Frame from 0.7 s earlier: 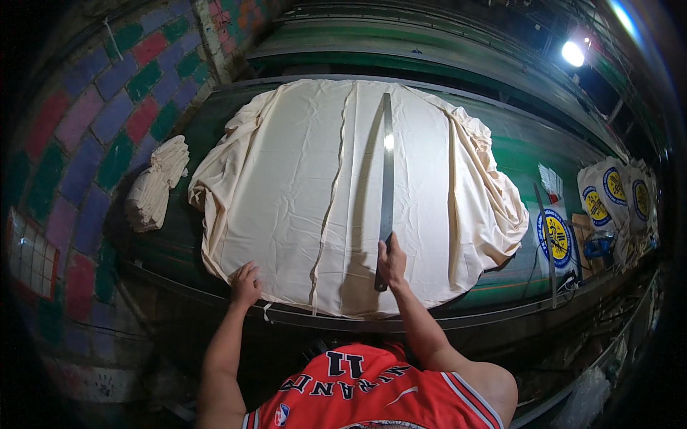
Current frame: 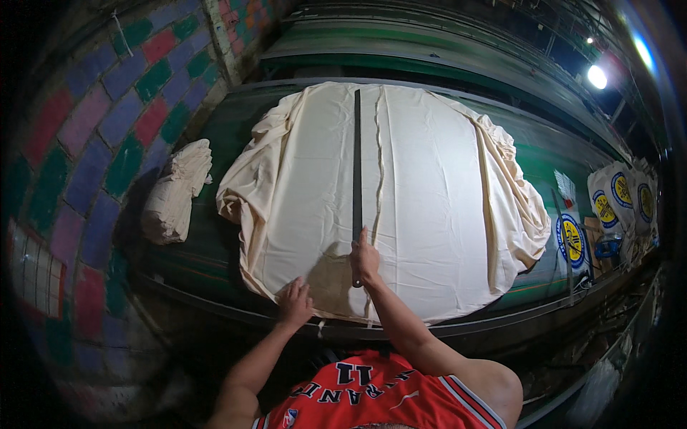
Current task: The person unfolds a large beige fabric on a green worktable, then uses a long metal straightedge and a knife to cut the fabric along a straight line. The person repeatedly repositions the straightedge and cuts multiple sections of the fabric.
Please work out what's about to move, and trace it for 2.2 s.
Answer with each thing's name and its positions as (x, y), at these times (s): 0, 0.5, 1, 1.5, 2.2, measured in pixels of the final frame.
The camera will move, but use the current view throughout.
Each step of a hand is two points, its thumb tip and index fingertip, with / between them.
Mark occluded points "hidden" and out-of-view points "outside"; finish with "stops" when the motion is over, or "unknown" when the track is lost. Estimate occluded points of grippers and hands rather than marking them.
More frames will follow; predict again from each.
long metal straightedge: (357, 188) (341, 188) (292, 195) (288, 192) (390, 196)
left hand: (310, 300)/(307, 287) (285, 305)/(283, 294) (284, 304)/(282, 296) (280, 303)/(281, 298) (344, 291)/(348, 284)
right hand: (354, 245)/(366, 227) (331, 254)/(346, 237) (294, 259)/(305, 238) (281, 245)/(297, 232) (387, 262)/(398, 247)

